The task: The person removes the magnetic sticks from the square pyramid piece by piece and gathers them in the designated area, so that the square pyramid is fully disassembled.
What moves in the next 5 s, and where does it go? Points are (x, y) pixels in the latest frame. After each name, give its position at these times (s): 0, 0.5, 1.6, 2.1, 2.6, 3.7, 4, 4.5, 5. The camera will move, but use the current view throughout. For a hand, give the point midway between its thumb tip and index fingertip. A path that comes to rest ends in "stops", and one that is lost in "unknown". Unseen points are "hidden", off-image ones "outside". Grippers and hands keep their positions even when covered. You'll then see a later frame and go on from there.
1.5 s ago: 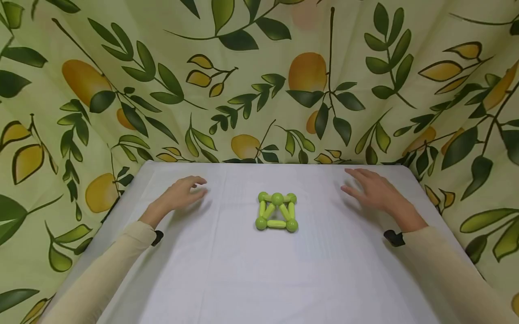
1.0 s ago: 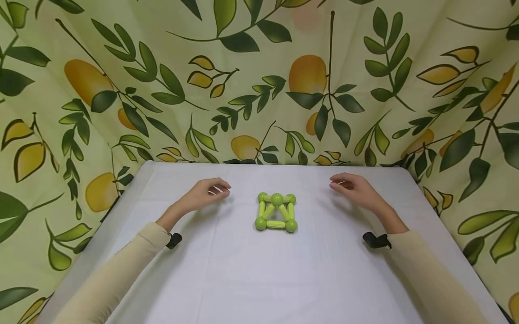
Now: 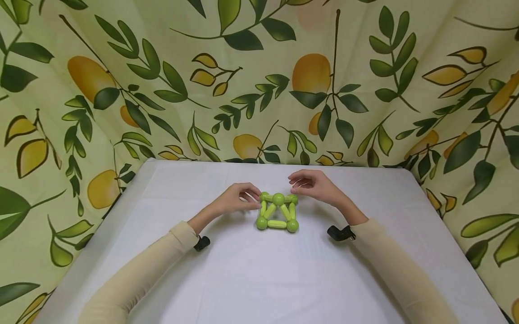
left hand: (262, 203) (270, 211) stops
right hand: (294, 186) (283, 195) (279, 202) (278, 203) (279, 203) (279, 201) stops

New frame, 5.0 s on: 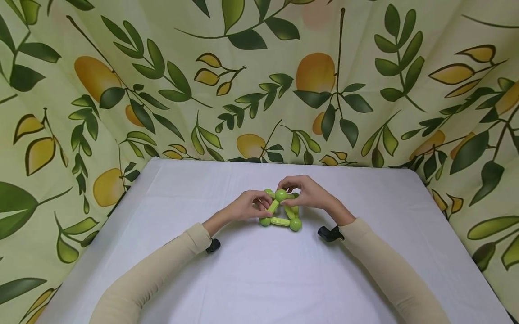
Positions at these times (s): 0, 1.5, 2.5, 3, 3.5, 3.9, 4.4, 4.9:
green magnetic ball: (281, 195) (286, 189) (288, 184) (291, 177) (296, 176) (303, 170) (314, 171) (315, 171)
right hand: (283, 199) (289, 192) (291, 186) (293, 180) (299, 179) (306, 173) (317, 172) (318, 171)

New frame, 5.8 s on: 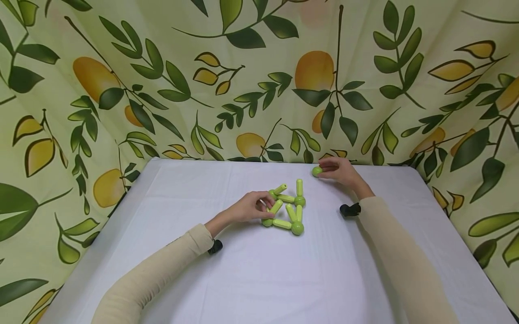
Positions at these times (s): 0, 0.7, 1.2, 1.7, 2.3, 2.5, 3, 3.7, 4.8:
light green magnetic stick: (291, 213) (291, 213) (291, 213) (291, 213) (295, 209) (295, 210) (296, 212) (309, 197) (338, 185)
right hand: (322, 170) (332, 174) (330, 184) (318, 199) (301, 210) (299, 213) (299, 215) (312, 201) (346, 186)

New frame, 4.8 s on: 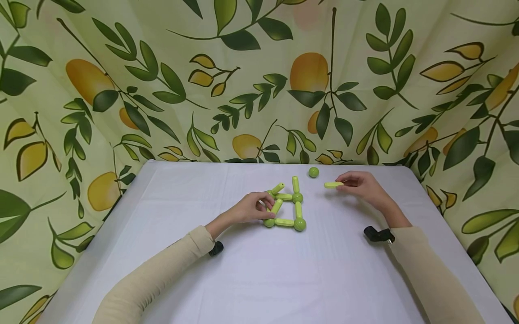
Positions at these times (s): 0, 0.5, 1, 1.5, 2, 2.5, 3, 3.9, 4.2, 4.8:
light green magnetic stick: (333, 184) (339, 178) stops
right hand: (342, 186) (346, 179) (346, 175) (345, 174) (346, 175) (347, 175) (350, 167) (310, 193) (305, 192) (299, 191)

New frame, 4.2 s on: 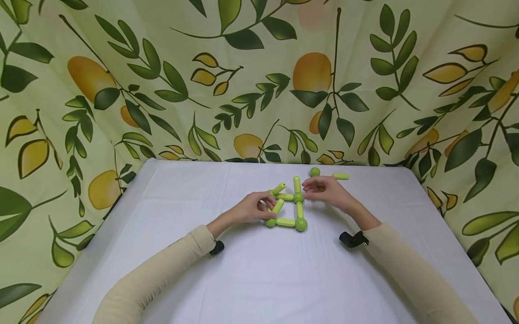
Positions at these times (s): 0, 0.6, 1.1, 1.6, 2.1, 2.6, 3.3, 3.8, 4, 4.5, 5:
light green magnetic stick: (297, 185) (297, 185) (297, 186) (297, 186) (298, 187) (299, 185) (300, 184) (324, 180) (332, 182) (347, 179) (351, 179)
right hand: (307, 192) (300, 191) (299, 192) (300, 193) (299, 194) (300, 193) (300, 190) (328, 186) (337, 187) (354, 183) (361, 182)

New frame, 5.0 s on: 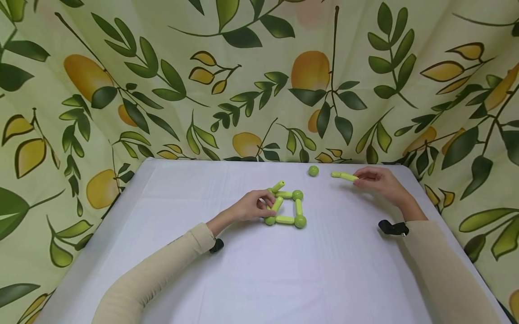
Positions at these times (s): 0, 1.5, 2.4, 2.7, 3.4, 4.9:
light green magnetic stick: (349, 177) (343, 186) stops
right hand: (360, 181) (351, 186) (352, 186) (355, 184) (341, 184) (286, 188)

